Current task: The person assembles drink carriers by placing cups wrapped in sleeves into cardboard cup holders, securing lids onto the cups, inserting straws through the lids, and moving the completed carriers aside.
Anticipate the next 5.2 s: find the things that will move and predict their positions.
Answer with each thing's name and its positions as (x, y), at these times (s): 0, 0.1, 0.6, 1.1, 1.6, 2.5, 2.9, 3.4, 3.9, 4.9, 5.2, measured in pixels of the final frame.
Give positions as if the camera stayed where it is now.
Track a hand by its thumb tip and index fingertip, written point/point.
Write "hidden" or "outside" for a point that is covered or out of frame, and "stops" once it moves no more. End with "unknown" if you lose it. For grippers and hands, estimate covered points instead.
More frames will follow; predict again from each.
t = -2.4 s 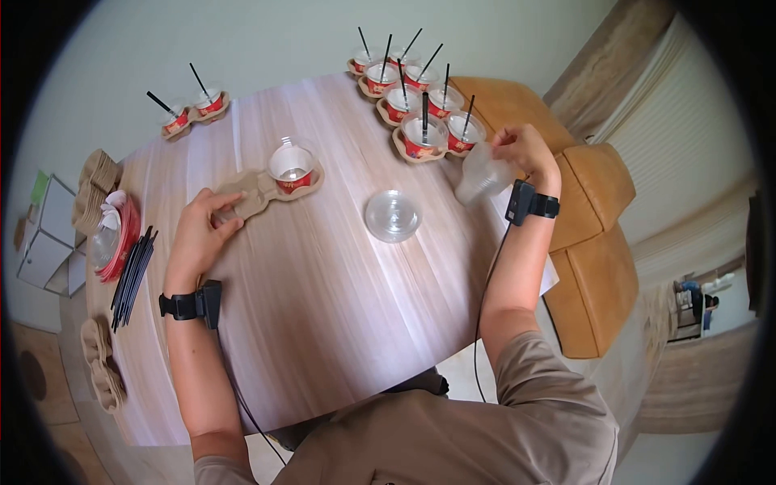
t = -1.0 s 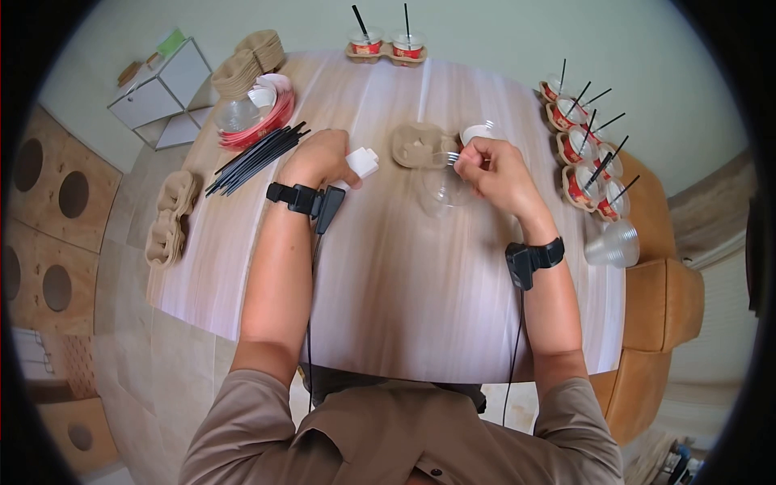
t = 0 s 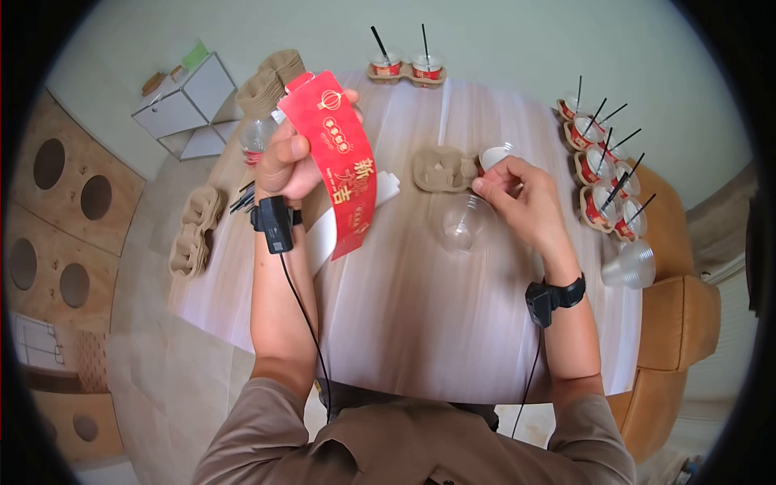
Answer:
red paper sleeve with gold print: (343, 164) (369, 161) (454, 173) (460, 185) (461, 193) (457, 203) (457, 202) (455, 201) (454, 202) (451, 211) (456, 214)
left hand: (307, 145)/(348, 94) (321, 140)/(359, 88) (404, 163)/(421, 124) (407, 180)/(410, 171) (395, 185)/(392, 187) (406, 207)/(407, 202) (406, 206)/(407, 203) (411, 204)/(410, 201) (410, 206)/(410, 202) (415, 217)/(411, 212) (416, 218)/(410, 215)
right hand: (478, 185)/(488, 189) (477, 177)/(474, 180) (483, 192)/(479, 194) (491, 198)/(494, 207) (500, 198)/(505, 213) (508, 216)/(501, 214) (509, 215)/(510, 222) (507, 213)/(507, 218) (506, 214)/(506, 219) (499, 215)/(505, 230) (507, 190)/(530, 227)

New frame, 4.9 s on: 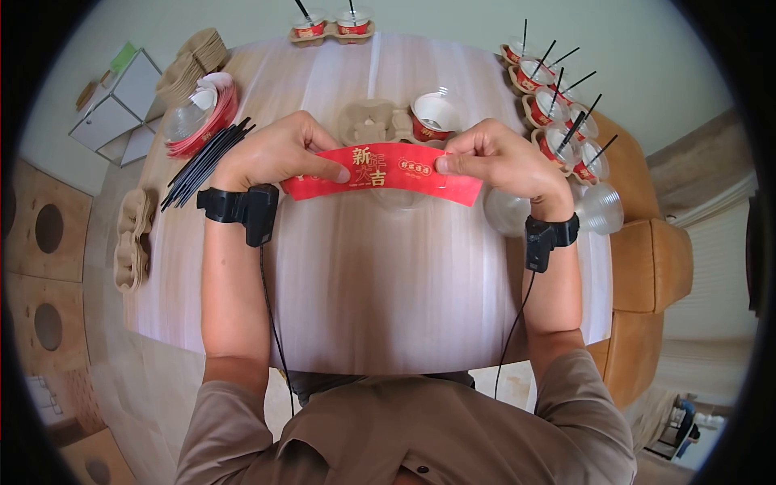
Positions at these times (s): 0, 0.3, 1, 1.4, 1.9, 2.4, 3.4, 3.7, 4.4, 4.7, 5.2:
clear plastic cup: (396, 192) (396, 192) (396, 192) (396, 192) (396, 192) (409, 181) (382, 191) (378, 206) (377, 211) (382, 207) (387, 209)
red paper sleeve with gold print: (381, 166) (387, 169) (421, 231) (400, 204) (389, 210) (403, 209) (395, 206) (388, 209) (384, 207) (396, 207) (398, 211)
left hand: (341, 179)/(338, 174) (342, 180)/(337, 178) (396, 246)/(387, 239) (366, 227)/(352, 222) (364, 227)/(357, 218) (360, 198)/(364, 190) (361, 192)/(369, 183) (363, 188)/(369, 179) (373, 186)/(373, 192) (375, 185)/(380, 190) (379, 191)/(397, 184)
right hand: (437, 164)/(446, 180) (443, 134)/(475, 174) (459, 149)/(479, 178) (445, 157)/(466, 189) (407, 146)/(437, 172) (432, 179)/(447, 178) (424, 170)/(417, 150) (413, 178)/(410, 168) (406, 181)/(399, 172) (404, 180)/(390, 162) (404, 186)/(388, 172)

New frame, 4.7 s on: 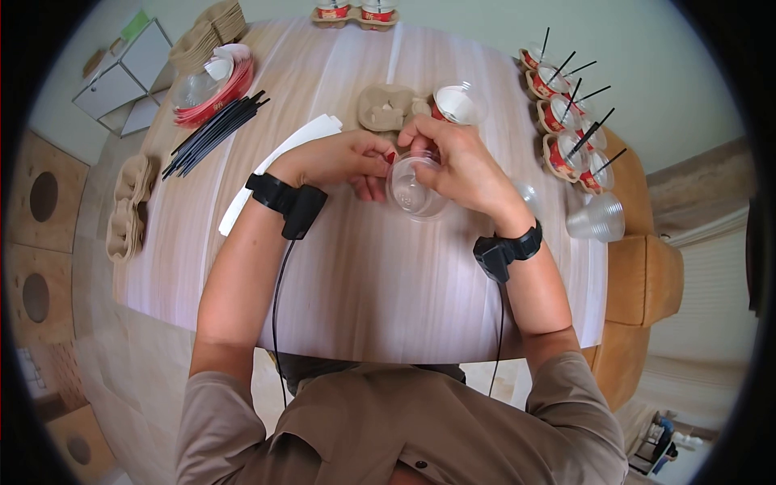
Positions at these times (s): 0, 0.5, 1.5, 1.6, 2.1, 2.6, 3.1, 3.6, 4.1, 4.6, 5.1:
two-cup cardboard carrier: (417, 109) (417, 109) (416, 111) (417, 111) (437, 174) (444, 195) (444, 192) (443, 193) (456, 193) (427, 161) (425, 156)
clear cup with red sleeve: (457, 105) (457, 105) (457, 105) (457, 103) (468, 144) (479, 195) (476, 194) (475, 196) (492, 186) (462, 151) (460, 147)
clear plastic cup: (417, 186) (418, 190) (426, 185) (433, 176) (441, 154) (426, 169) (420, 168) (419, 169) (437, 171) (412, 142) (406, 138)
red paper sleeve with gold print: (410, 194) (413, 198) (420, 198) (423, 192) (427, 168) (415, 186) (412, 185) (413, 185) (435, 177) (410, 150) (405, 146)
left hand: (390, 170)/(394, 176) (394, 177)/(411, 172) (361, 114)/(350, 93) (364, 116)/(356, 93) (392, 180)/(402, 143) (387, 190)/(409, 153) (387, 187)/(413, 147) (380, 181)/(406, 142) (446, 204)/(455, 136) (418, 176)/(420, 114) (414, 168)/(409, 111)
right hand: (422, 167)/(410, 148) (420, 173)/(406, 158) (428, 167)/(433, 160) (435, 158)/(438, 151) (447, 130)/(448, 128) (434, 147)/(434, 141) (431, 149)/(432, 141) (432, 150)/(430, 140) (490, 163)/(489, 145) (465, 132)/(464, 126) (461, 122)/(462, 119)

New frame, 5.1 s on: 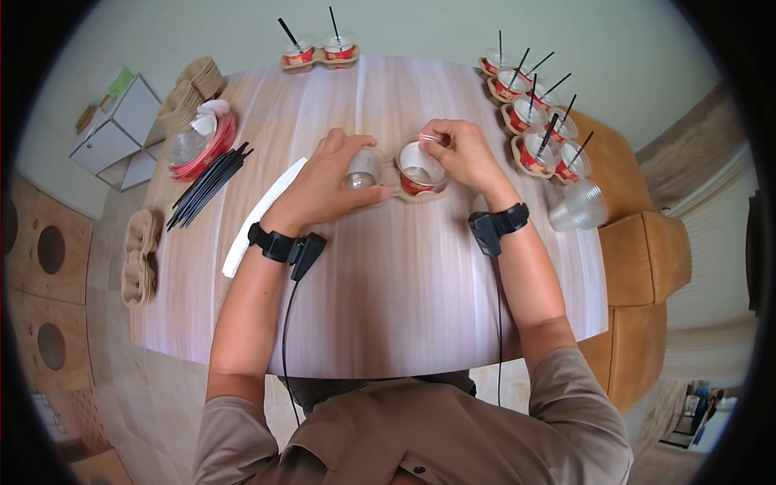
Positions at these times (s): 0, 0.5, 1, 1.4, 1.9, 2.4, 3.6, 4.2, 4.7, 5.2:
clear plastic lid: (494, 209) (494, 209) (495, 210) (494, 210) (492, 211) (491, 208) (452, 203) (435, 214) stops
clear plastic lid: hidden hidden hidden hidden hidden (490, 210) (448, 203) (429, 215) stops
left hand: (384, 195)/(373, 143) (379, 183)/(368, 132) (377, 183)/(365, 132) (377, 184)/(364, 132) (376, 184)/(366, 132) (375, 186)/(367, 132) (434, 206)/(429, 207) (430, 216)/(439, 199) (441, 247)/(427, 201) (436, 244)/(430, 196)
right hand: (424, 143)/(426, 140) (490, 222)/(488, 175) (492, 232)/(484, 186) (490, 227)/(485, 182) (487, 225)/(481, 184) (484, 219)/(479, 180) (444, 229)/(427, 178) (445, 220)/(423, 180) (437, 200)/(439, 217) (442, 192)/(443, 211)

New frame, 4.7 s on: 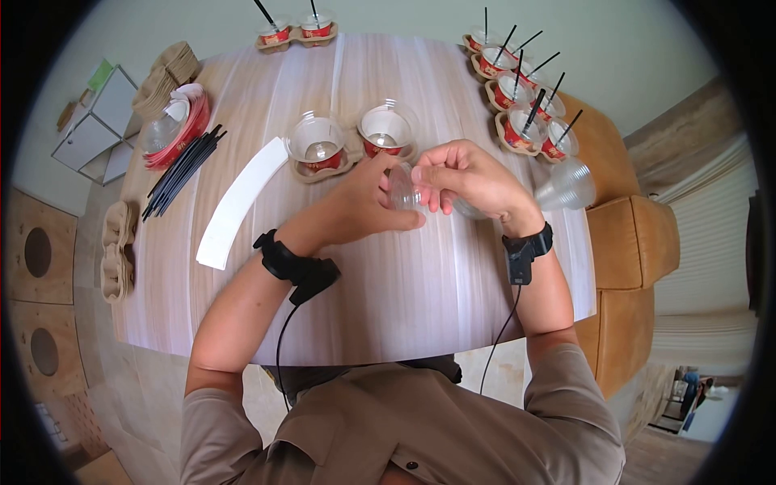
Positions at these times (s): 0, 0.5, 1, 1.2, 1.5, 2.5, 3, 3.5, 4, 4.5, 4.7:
clear plastic lid: (409, 190) (410, 189) (457, 148) (416, 137) (397, 127) (391, 121) (387, 119) stops
clear plastic lid: (403, 192) (403, 192) (419, 169) (367, 169) (351, 177) (348, 200) stops
left hand: (420, 226)/(406, 178) (414, 222)/(408, 172) (357, 149)/(402, 132) (373, 143)/(384, 143) (367, 140)/(368, 145) (361, 156)/(363, 128) (357, 161)/(357, 126) (354, 160)/(353, 129) stops
right hand: (414, 175)/(417, 194) (420, 167)/(421, 188) (471, 108)/(474, 141) (445, 95)/(446, 122) (427, 94)/(421, 113) (413, 110)/(408, 113) (409, 111)/(404, 116) (407, 112)/(406, 117) (409, 112)/(406, 119) (409, 111)/(406, 120) (405, 102)/(399, 116)

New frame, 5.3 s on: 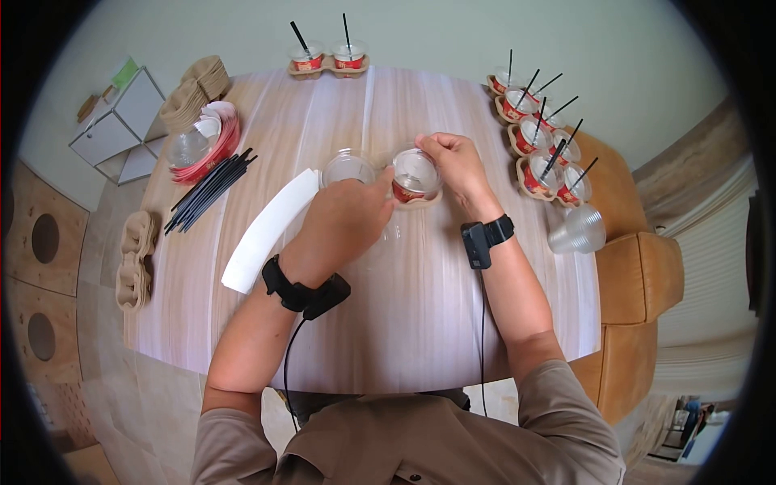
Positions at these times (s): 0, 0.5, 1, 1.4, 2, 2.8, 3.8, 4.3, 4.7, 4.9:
clear plastic lid: (416, 171) (416, 168) (416, 168) (417, 167) hidden hidden (416, 155) stops
clear plastic lid: (377, 241) (376, 241) (376, 242) (375, 243) (375, 181) (347, 164) (350, 174) stops
left hand: (392, 205)/(390, 172) (390, 205)/(389, 173) (390, 206)/(388, 173) (390, 205)/(388, 172) (364, 135)/(378, 126) (327, 149)/(337, 130) (336, 165)/(335, 163) (325, 162)/(334, 165) (326, 162)/(335, 160) (336, 174)/(346, 146)
right hand: (418, 137)/(415, 154) (427, 167)/(428, 156) (421, 189)/(419, 162) (425, 159)/(424, 160) (392, 166)/(392, 182) (394, 168)/(378, 141) (378, 170)/(382, 165) stops

